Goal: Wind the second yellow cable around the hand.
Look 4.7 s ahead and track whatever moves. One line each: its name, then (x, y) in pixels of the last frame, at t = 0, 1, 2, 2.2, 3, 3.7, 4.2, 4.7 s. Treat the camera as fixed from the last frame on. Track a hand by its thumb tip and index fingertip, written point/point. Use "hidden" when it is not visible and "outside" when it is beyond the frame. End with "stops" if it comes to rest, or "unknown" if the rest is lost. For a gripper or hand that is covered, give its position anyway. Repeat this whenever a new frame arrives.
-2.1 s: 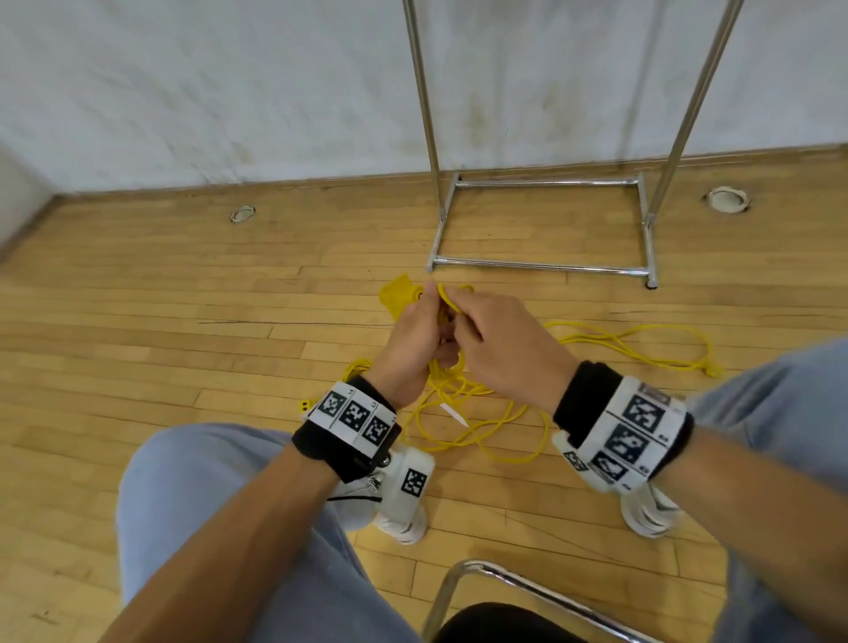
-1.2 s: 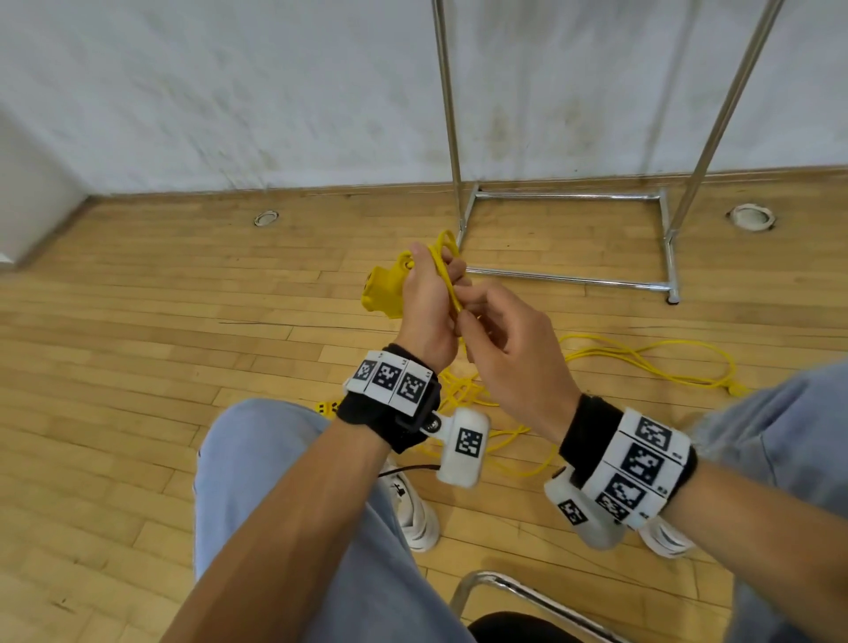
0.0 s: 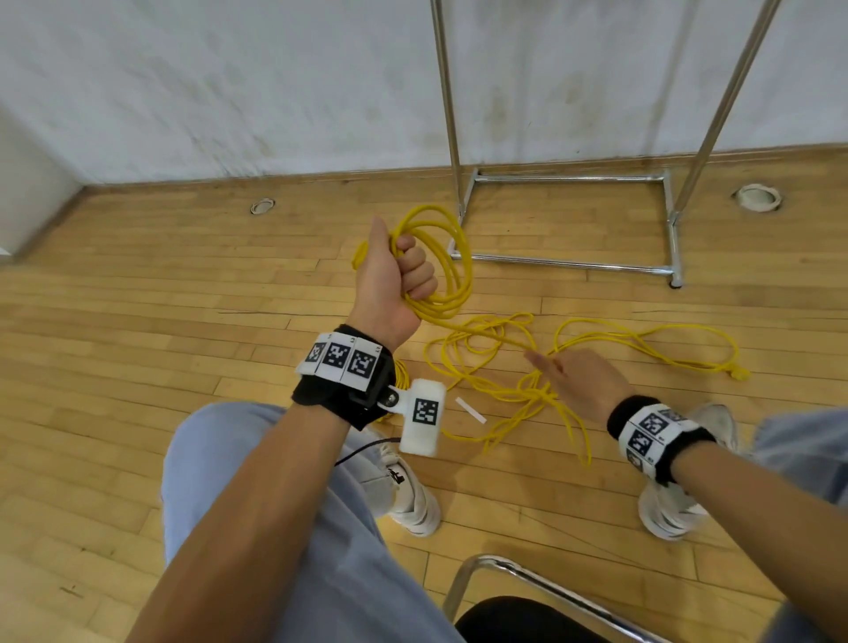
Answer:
yellow extension cable: (448, 300) (473, 327) (503, 363) (490, 360) (484, 348) (473, 326) (425, 305) (438, 315)
left hand: (376, 222)/(403, 250) (422, 247)/(435, 275) (482, 284)/(494, 322) (469, 278)/(502, 326) (476, 280)/(499, 318) (437, 248)/(440, 279) (375, 227)/(374, 257) (399, 238)/(401, 269)
right hand: (526, 353)/(566, 386) (485, 361)/(526, 391) (510, 299)/(513, 330) (495, 315)/(482, 326) (492, 339)/(475, 314) (473, 383)/(498, 423) (521, 420)/(563, 435) (488, 443)/(484, 435)

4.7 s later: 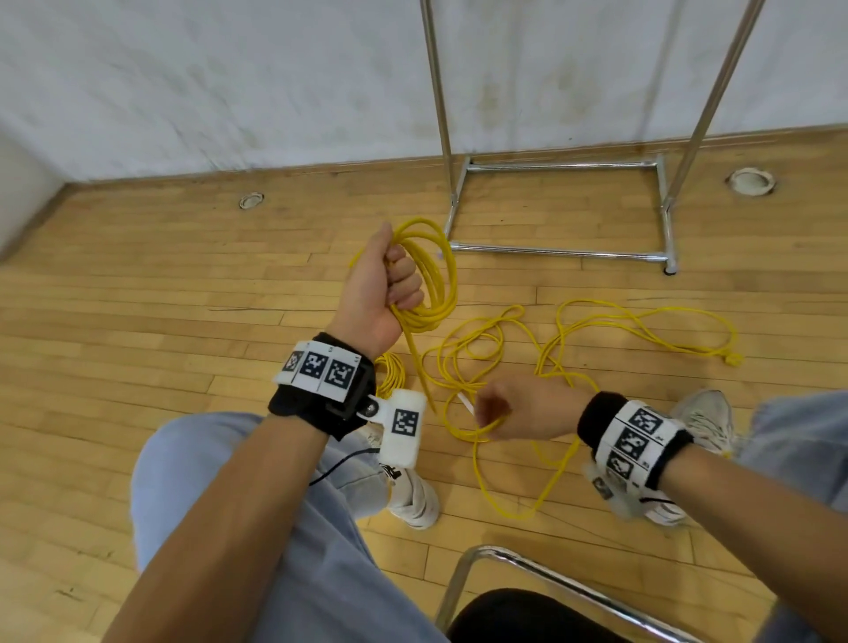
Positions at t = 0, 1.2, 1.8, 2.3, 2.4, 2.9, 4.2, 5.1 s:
yellow extension cable: (432, 308) (449, 318) (474, 319) (455, 201) (444, 197) (429, 214) (485, 294) (462, 252)
left hand: (390, 228)/(392, 261) (410, 240)/(411, 272) (426, 234)/(429, 267) (383, 113)/(390, 153) (371, 120)/(380, 159) (364, 136)/(363, 174) (460, 197)/(478, 236) (433, 181)/(459, 213)
right hand: (485, 436)/(482, 428) (525, 409)/(496, 403) (461, 361)/(469, 351) (437, 229)/(479, 261) (436, 207)/(470, 257) (426, 247)/(482, 291) (489, 196)/(491, 238) (461, 232)/(467, 228)

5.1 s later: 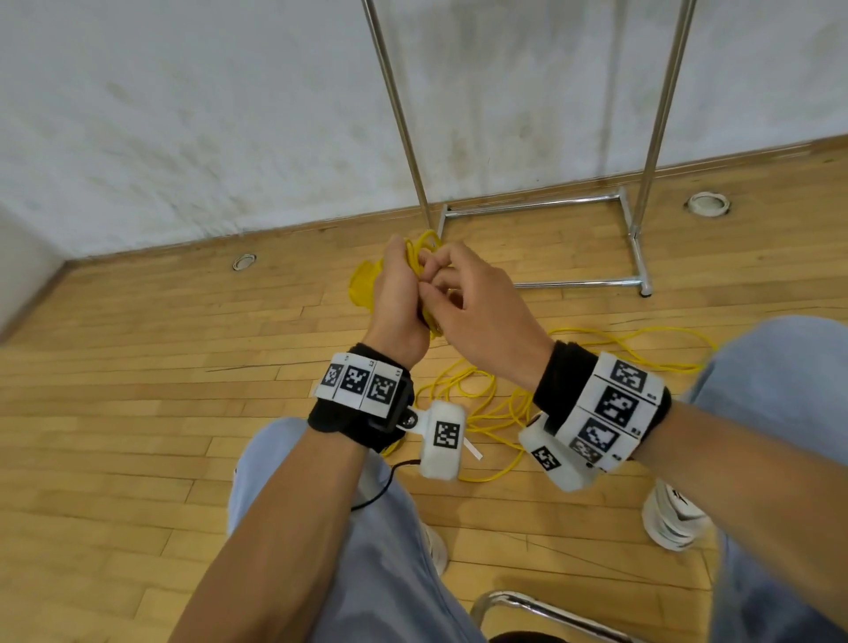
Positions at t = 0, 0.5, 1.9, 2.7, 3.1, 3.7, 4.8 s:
yellow extension cable: (429, 302) (404, 296) (431, 374) (436, 299) (431, 286) (428, 308) (407, 337)
left hand: (399, 242)/(423, 269) (369, 236)/(384, 262) (413, 303)/(409, 336) (420, 281)/(478, 300) (423, 264)/(444, 287) (377, 247)/(378, 280) (354, 278)/(365, 302)
right hand: (425, 286)/(430, 283) (409, 310)/(421, 339) (505, 289)/(524, 302) (436, 304)/(445, 300) (438, 316)/(415, 293) (432, 351)/(456, 394) (414, 371)/(451, 413)

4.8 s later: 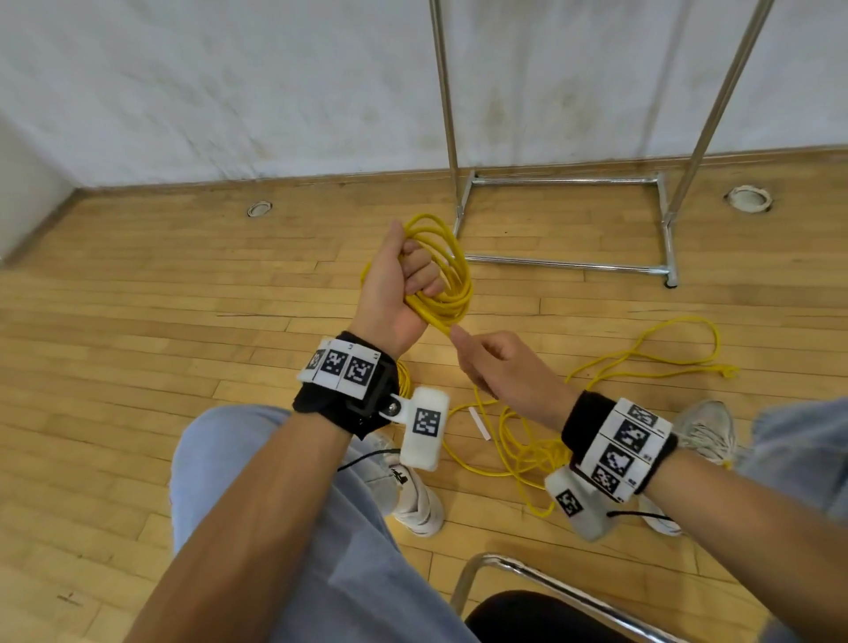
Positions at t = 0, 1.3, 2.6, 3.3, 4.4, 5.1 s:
yellow extension cable: (448, 294) (525, 367) (482, 274) (414, 289) (433, 304) (474, 326)
left hand: (398, 226)/(409, 253) (527, 286)/(546, 312) (442, 213)/(447, 243) (369, 223)/(373, 249) (390, 236)/(395, 262) (453, 252)/(445, 280)
right hand: (453, 330)/(485, 376) (538, 277)/(540, 280) (473, 286)/(498, 342) (586, 458)/(612, 485) (458, 406)/(479, 431) (541, 357)/(580, 388)

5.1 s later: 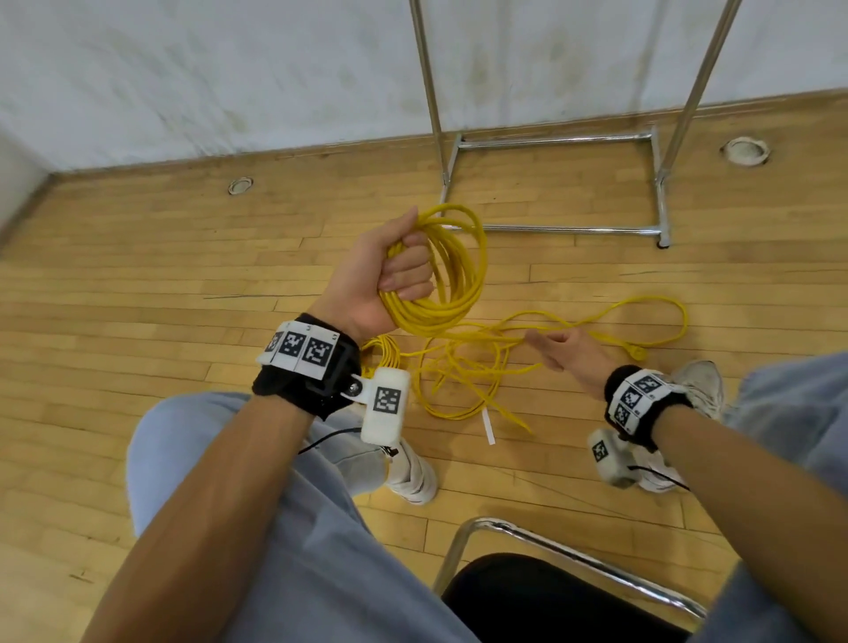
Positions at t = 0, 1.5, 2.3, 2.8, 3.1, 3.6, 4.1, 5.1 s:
yellow extension cable: (448, 294) (494, 286) (464, 244) (459, 231) (476, 228) (464, 234) (425, 236) (441, 249)
left hand: (420, 217)/(412, 246) (451, 195)/(511, 213) (426, 172)/(489, 197) (411, 183)/(464, 205) (466, 171)/(464, 214) (419, 164)/(423, 197) (378, 168)/(377, 206) (393, 179)/(393, 210)
right hand: (520, 324)/(561, 353) (473, 200)/(463, 197) (462, 229)/(442, 172) (468, 238)/(461, 228) (471, 251)/(462, 236) (464, 271)/(473, 326) (504, 348)/(530, 387) (540, 389)/(545, 386)

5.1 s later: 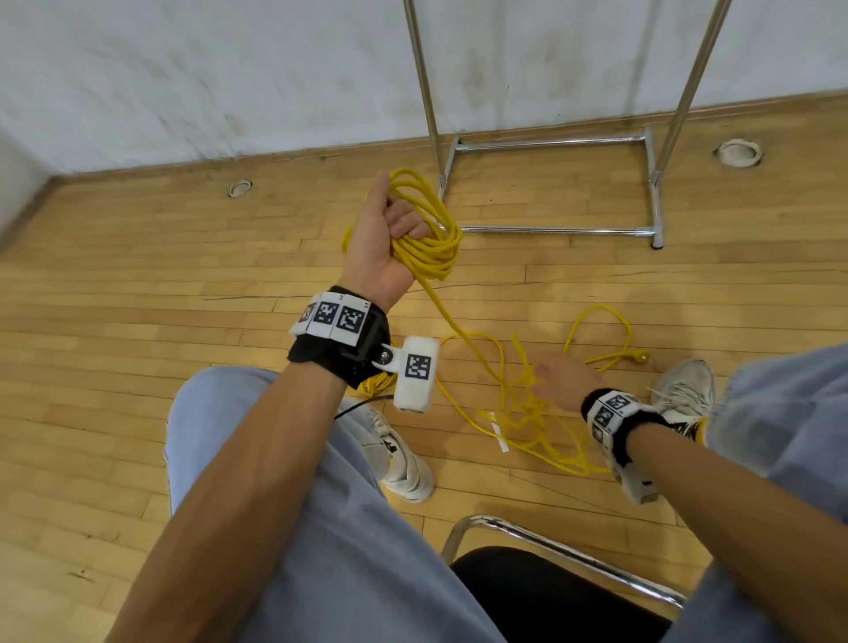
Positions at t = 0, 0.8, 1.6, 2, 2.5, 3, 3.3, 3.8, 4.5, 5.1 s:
yellow extension cable: (435, 249) (429, 254) (416, 259) (443, 329) (450, 333) (429, 336) (412, 309) (401, 267) (408, 279) (422, 281)
left hand: (387, 181)/(386, 212) (432, 200)/(426, 221) (386, 188)/(371, 210) (440, 282)/(417, 288) (453, 281)/(438, 310) (417, 275)/(417, 289) (398, 244)/(408, 276) (359, 195)/(362, 225) (396, 209)/(392, 241) (406, 215)/(394, 235)
right hand: (533, 387)/(538, 384) (421, 274)/(450, 317) (530, 351)/(560, 392) (571, 258)/(576, 296) (481, 238)/(467, 263) (417, 290)/(417, 315) (405, 300)/(399, 308) (445, 374)/(458, 388) (413, 290)/(439, 329) (452, 351)/(498, 377)

